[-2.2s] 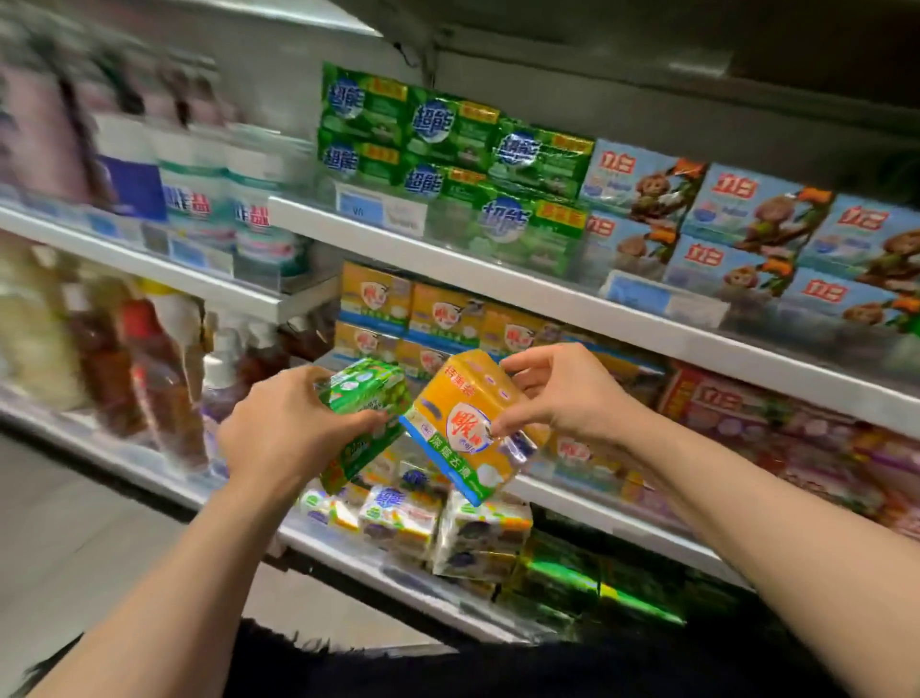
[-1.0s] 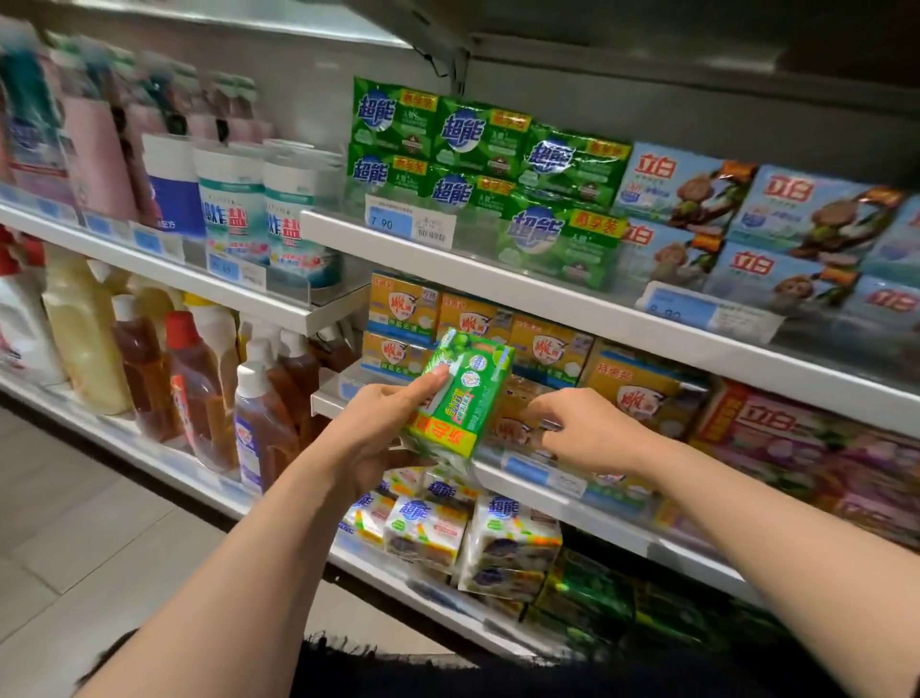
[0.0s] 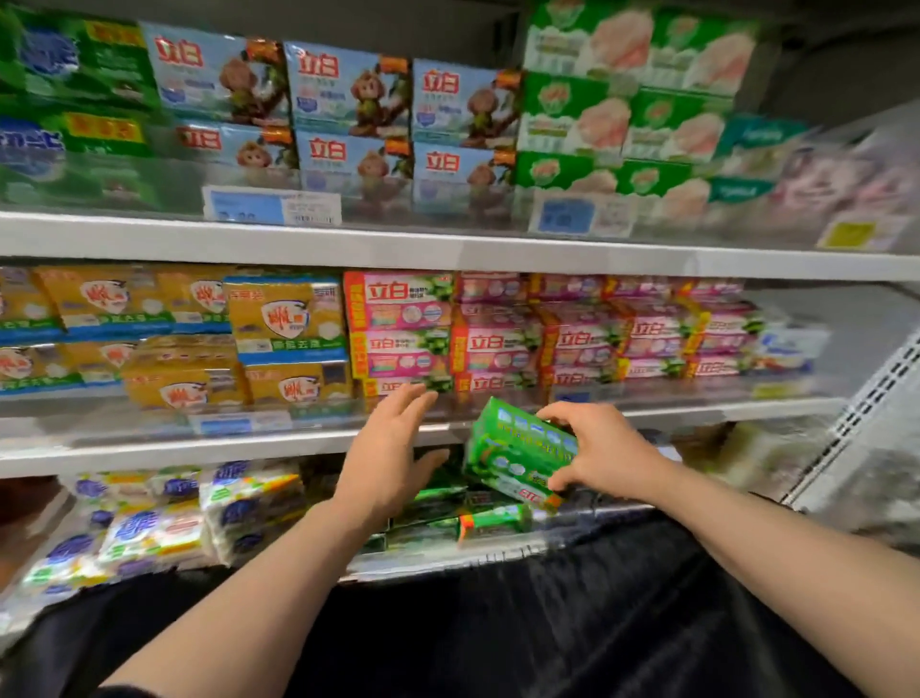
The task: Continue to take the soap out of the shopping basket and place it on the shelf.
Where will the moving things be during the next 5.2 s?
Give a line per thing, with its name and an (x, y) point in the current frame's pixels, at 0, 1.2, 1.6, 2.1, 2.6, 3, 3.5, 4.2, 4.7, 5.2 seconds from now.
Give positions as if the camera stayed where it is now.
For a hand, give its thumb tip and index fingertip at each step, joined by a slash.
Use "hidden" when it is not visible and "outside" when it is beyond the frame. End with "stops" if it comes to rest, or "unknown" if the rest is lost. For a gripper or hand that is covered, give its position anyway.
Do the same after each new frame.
green soap pack: (520, 453) (503, 492) (511, 493) (502, 493) (490, 512) (509, 502) (507, 483) (499, 499) (497, 485) (499, 491)
left hand: (449, 447)/(430, 382) (396, 483)/(415, 404) (394, 486)/(414, 410) (391, 498)/(411, 417) (384, 506)/(403, 425) (391, 497)/(405, 424) (393, 495)/(406, 421) (403, 495)/(420, 412) (401, 499)/(418, 415) (501, 489)/(503, 412)
right hand: (544, 492)/(536, 419) (519, 463)/(519, 475) (521, 483)/(538, 483) (503, 504)/(494, 508) (492, 459)/(496, 500) (517, 484)/(510, 509) (506, 477)/(511, 501) (489, 485)/(500, 508) (481, 490)/(498, 513) (636, 415)/(606, 441)

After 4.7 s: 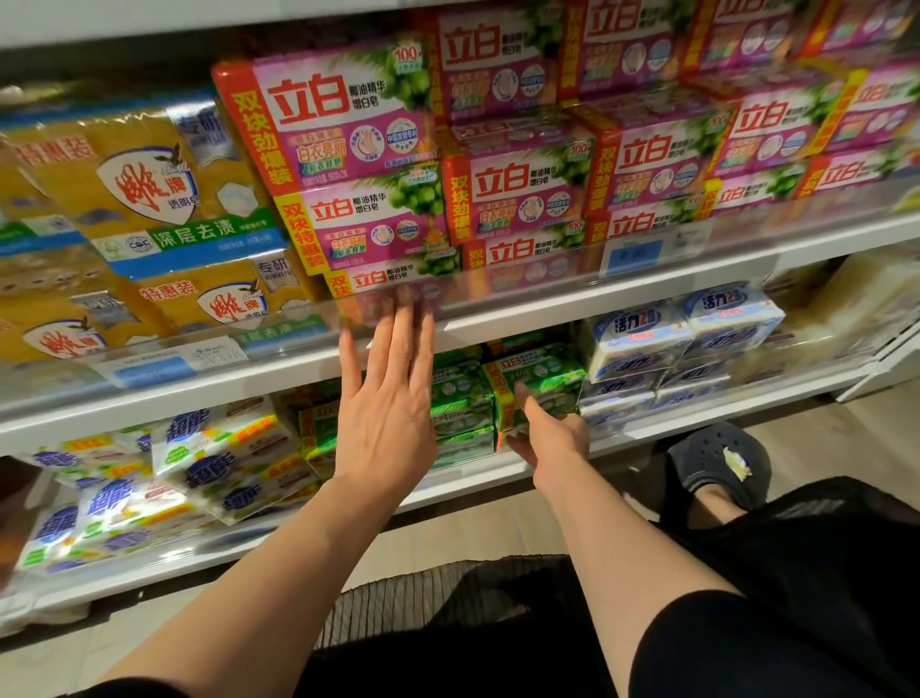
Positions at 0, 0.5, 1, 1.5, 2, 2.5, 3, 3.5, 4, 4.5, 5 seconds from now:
yellow soap pack with blue edges: hidden hidden outside outside outside outside hidden (756, 428) (384, 334) (342, 289) (319, 316)
pink soap pack: hidden hidden hidden hidden hidden hidden hidden outside (619, 218) (514, 113) (513, 126)
left hand: (418, 421)/(418, 314) (554, 401)/(544, 288) outside outside outside outside unknown
right hand: (517, 392)/(540, 414) (777, 256)/(719, 307) unknown

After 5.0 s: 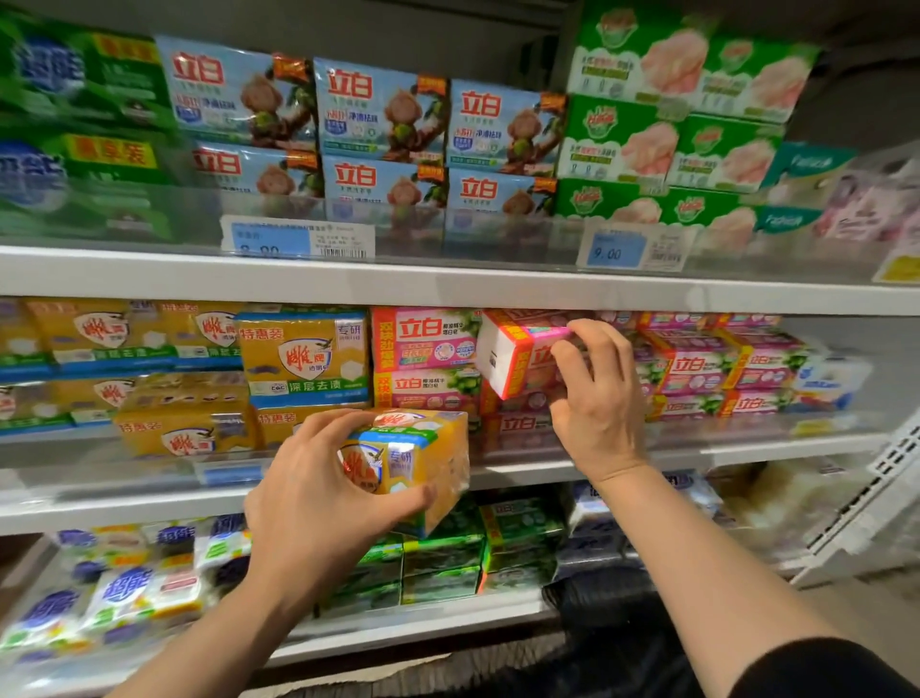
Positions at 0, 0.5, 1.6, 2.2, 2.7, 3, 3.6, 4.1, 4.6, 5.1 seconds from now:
yellow soap pack with blue edges: (405, 465) (405, 469) (222, 508) outside (121, 352) (117, 348) (2, 397) (70, 427) (15, 437) hidden
left hand: (438, 492)/(383, 410) (433, 495)/(378, 413) (295, 554)/(186, 419) (14, 374)/outside (197, 417)/(112, 355) (156, 403)/(83, 343) (24, 428)/outside (60, 465)/(34, 392) (360, 456)/(341, 392) outside
right hand: (574, 381)/(561, 345) (498, 378)/(557, 351) (425, 401)/(460, 375) (300, 483)/(321, 462) (340, 475)/(347, 459) (328, 474)/(339, 464) (291, 459)/(325, 466) (324, 466)/(344, 454) (517, 488)/(521, 457) outside

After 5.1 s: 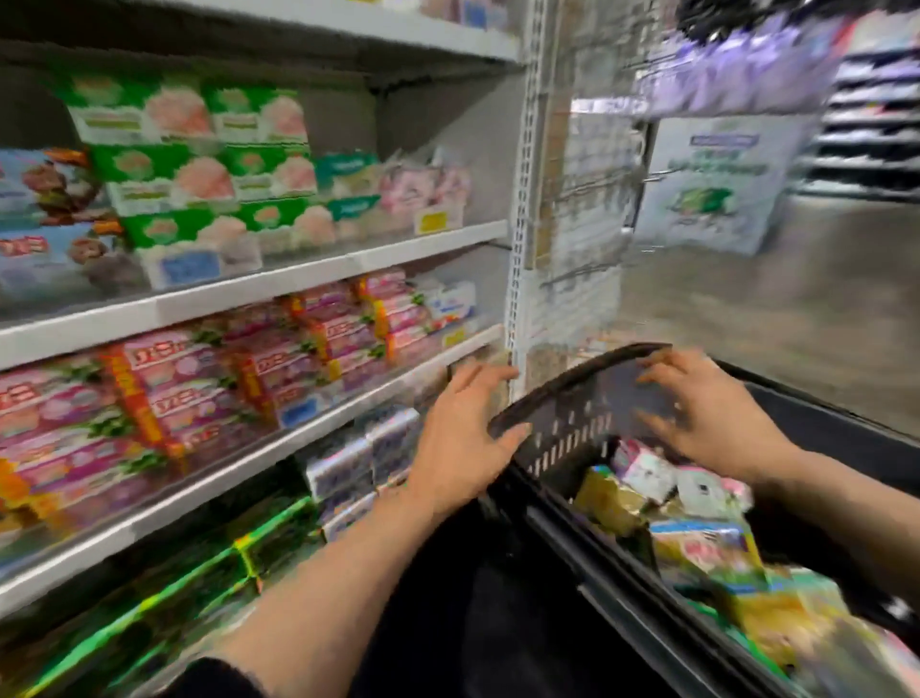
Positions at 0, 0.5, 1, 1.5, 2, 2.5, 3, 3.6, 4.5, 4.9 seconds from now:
pink soap pack: (712, 492) (712, 492) (712, 483) (720, 468) (589, 331) (274, 399) (213, 416) (191, 421) (247, 386) (365, 322)
pink soap pack: (855, 662) (855, 662) outside outside (752, 411) (416, 377) (312, 368) (262, 323) stops
left hand: (529, 429)/(517, 382) (710, 528)/(720, 466) (732, 494)/(702, 459) (742, 469)/(693, 438) (590, 364)/(561, 314) (289, 433)/(227, 383) (217, 445)/(157, 404) (201, 457)/(139, 406) (257, 418)/(205, 376) (370, 354)/(332, 307)
right hand: (646, 430)/(647, 399) (833, 564)/(847, 518) (880, 638)/(884, 624) (894, 653)/(894, 636) (757, 392)/(756, 389) (415, 352)/(438, 350) (314, 338)/(336, 350) (268, 341)/(312, 315) (303, 353)/(310, 361) (364, 318)/(371, 333)

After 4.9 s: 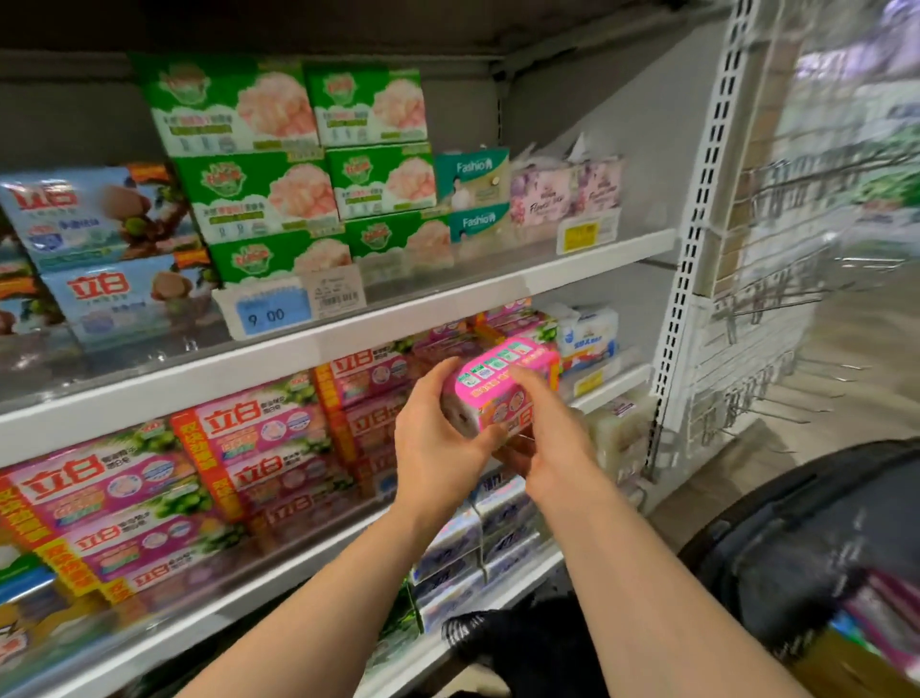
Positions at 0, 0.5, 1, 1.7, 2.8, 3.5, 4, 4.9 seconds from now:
pink soap pack: (503, 384) (550, 325) (522, 321) (530, 311) stops
yellow soap pack with blue edges: hidden hidden hidden hidden outside outside outside (107, 686)
left hand: (505, 426)/(458, 357) (458, 474)/(462, 403) (457, 460)/(455, 401) (539, 423)/(563, 362) outside outside outside outside
right hand: (499, 374)/(504, 390) (553, 313)/(568, 338) (534, 325)/(546, 327) (724, 362)/(746, 369) outside outside outside (216, 559)/(268, 541)

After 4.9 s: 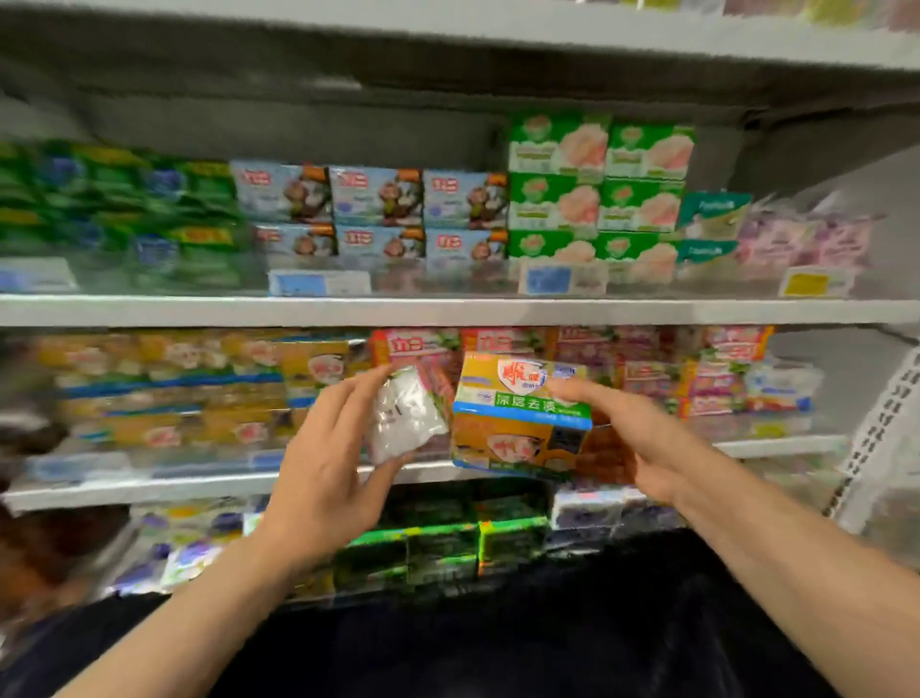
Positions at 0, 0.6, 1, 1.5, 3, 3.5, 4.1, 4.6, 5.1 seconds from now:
yellow soap pack with blue edges: (520, 414) (232, 466) (205, 390) (187, 391) (152, 369) (158, 371) (158, 371) hidden hidden
pink soap pack: (408, 412) (58, 470) (82, 422) (79, 424) (91, 439) (268, 419) (509, 436) (580, 413) (695, 403)
left hand: (408, 448)/(387, 370) (87, 518)/(19, 442) (96, 455)/(41, 397) (96, 458)/(41, 402) (111, 464)/(58, 408) (234, 425)/(237, 394) (486, 453)/(476, 390) (549, 448)/(542, 414) (569, 482)/(571, 446)
right hand: (544, 394)/(541, 411) (244, 436)/(281, 453) (211, 365)/(261, 388) (195, 356)/(253, 381) (199, 387)/(212, 382) (304, 421)/(303, 405) (544, 432)/(555, 424) (611, 410)/(611, 398) (681, 400)/(717, 365)

